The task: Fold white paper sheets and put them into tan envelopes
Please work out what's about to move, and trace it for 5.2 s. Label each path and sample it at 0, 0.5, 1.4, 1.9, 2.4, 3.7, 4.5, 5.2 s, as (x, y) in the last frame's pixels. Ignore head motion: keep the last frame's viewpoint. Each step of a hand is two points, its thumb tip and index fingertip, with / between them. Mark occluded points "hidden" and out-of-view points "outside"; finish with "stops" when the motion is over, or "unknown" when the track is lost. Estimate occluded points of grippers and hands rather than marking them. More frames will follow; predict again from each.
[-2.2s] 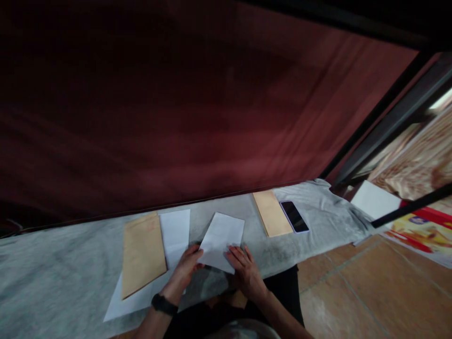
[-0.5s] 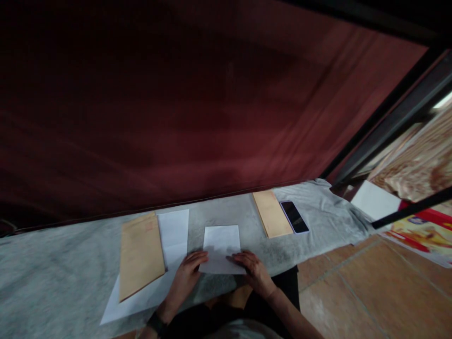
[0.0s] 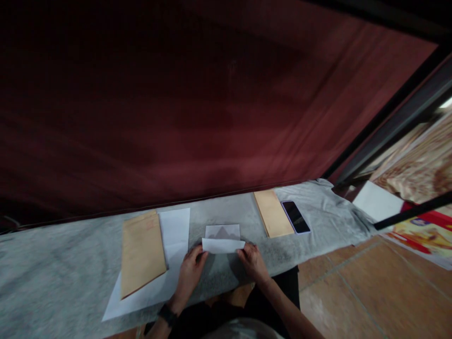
left hand: (207, 253)/(208, 250) (207, 249)/(208, 252) (205, 247)/(207, 249) (204, 247)/(206, 248) (204, 245)/(205, 247) (203, 243)/(202, 243) (219, 242)/(215, 227) (221, 242)/(218, 228)
right hand: (239, 251)/(237, 251) (239, 247)/(237, 247) (238, 243)/(239, 231) (237, 242)/(237, 232) (237, 243)/(238, 232) (223, 250)/(228, 232) (226, 248)/(228, 233) (231, 244)/(231, 230)

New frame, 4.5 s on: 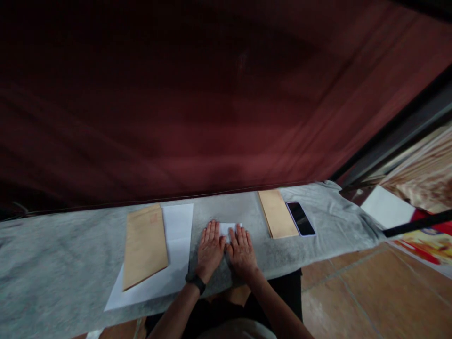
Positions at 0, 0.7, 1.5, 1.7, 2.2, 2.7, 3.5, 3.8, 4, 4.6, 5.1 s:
left hand: (221, 239)/(218, 224) (223, 239)/(221, 225) (223, 241)/(218, 226) (220, 240)/(213, 226) (226, 245)/(225, 230) (227, 246)/(222, 229) (213, 251)/(222, 245) (216, 254)/(223, 238) (218, 256)/(223, 238) (225, 246)/(223, 230) (219, 247)/(216, 230)
right hand: (229, 246)/(231, 231) (234, 243)/(234, 228) (234, 245)/(236, 231) (236, 245)/(238, 230) (239, 242)/(239, 229) (237, 231)/(234, 221) (240, 251)/(230, 247) (223, 243)/(220, 232) (226, 243)/(226, 228) (234, 240)/(234, 226) (230, 252)/(230, 236)

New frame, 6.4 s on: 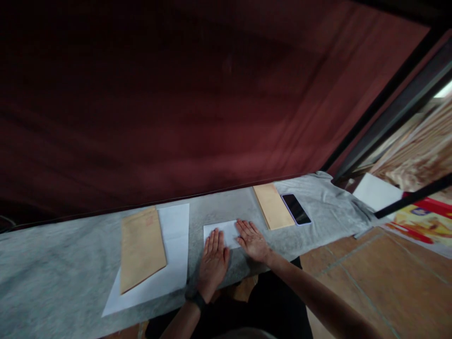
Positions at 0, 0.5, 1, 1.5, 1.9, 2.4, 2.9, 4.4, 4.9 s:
folded white paper sheet: (225, 234) (224, 233) (224, 235) (223, 226) (227, 239) (226, 245) stops
left hand: (225, 250)/(222, 233) (225, 242)/(220, 227) (221, 241)/(213, 226) (209, 231)/(210, 221) (211, 254)/(220, 248) (219, 265)/(223, 247) (223, 266)/(223, 247) (221, 266)/(215, 247) (218, 260)/(209, 242)
right hand: (238, 240)/(236, 225) (239, 240)/(236, 225) (237, 228)/(233, 218) (238, 217)/(232, 217) (248, 247)/(239, 245) (232, 254)/(226, 241) (240, 248)/(239, 232) (243, 246)/(243, 233) (242, 236)/(242, 241)

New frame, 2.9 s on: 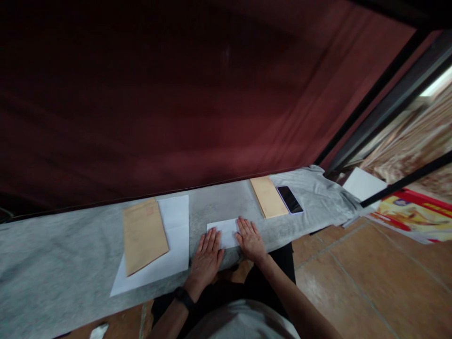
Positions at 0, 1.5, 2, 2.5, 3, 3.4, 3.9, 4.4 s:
folded white paper sheet: (224, 234) (224, 233) (225, 231) (226, 223) stops
left hand: (222, 251)/(221, 234) (220, 252)/(214, 235) (217, 246)/(208, 230) (216, 232)/(215, 232) (216, 229)/(215, 226) (215, 227)/(214, 226) (214, 227)/(213, 227) (208, 223)/(209, 220)
right hand: (237, 236)/(236, 221) (240, 233)/(240, 222) (239, 224)/(239, 229) (242, 220)/(240, 227) (241, 219)/(241, 228) (240, 219)/(237, 223) stops

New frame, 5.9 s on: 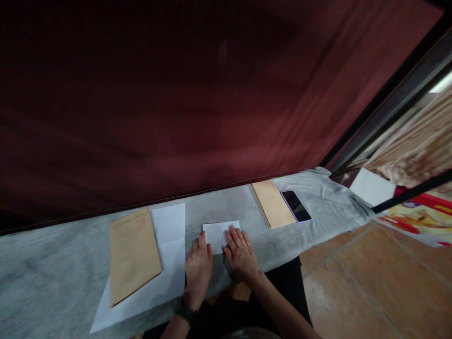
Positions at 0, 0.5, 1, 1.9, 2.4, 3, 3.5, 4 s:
folded white paper sheet: (221, 236) (224, 233) (223, 235) (222, 236) (230, 243) (233, 243) (228, 240) (235, 234)
left hand: (206, 245)/(204, 233) (226, 244)/(218, 229) (223, 246)/(213, 230) (220, 246)/(212, 230) (201, 243)/(203, 239) (236, 243)/(238, 229) (222, 270)/(234, 254) (208, 254)/(225, 249)
right hand: (226, 249)/(225, 233) (231, 247)/(229, 230) (240, 235)/(237, 225) (238, 237)/(234, 235) (247, 247)/(244, 247) (256, 256)/(246, 250) (242, 258)/(233, 254) (260, 247)/(250, 240)

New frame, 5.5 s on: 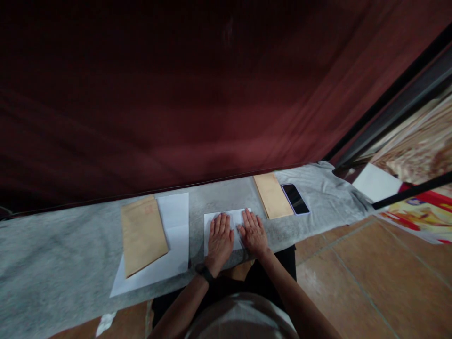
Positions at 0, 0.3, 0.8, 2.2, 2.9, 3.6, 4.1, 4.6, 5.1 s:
folded white paper sheet: (231, 230) (229, 230) (227, 231) (229, 230) (228, 227) (228, 228) (229, 227) (226, 222) (221, 240)
left hand: (229, 233)/(227, 218) (219, 231)/(212, 217) (209, 236)/(204, 223) (211, 232)/(204, 214) (232, 235)/(228, 220) (220, 236)/(211, 221) (219, 237)/(211, 221) (195, 219)/(199, 212) (213, 236)/(211, 227)
right hand: (241, 228)/(242, 213) (240, 228)/(243, 213) (240, 228)/(242, 213) (256, 230)/(257, 219) (232, 234)/(228, 220) (246, 226)/(251, 214) (248, 223)/(249, 225) (248, 232)/(240, 226) (242, 263)/(229, 252)

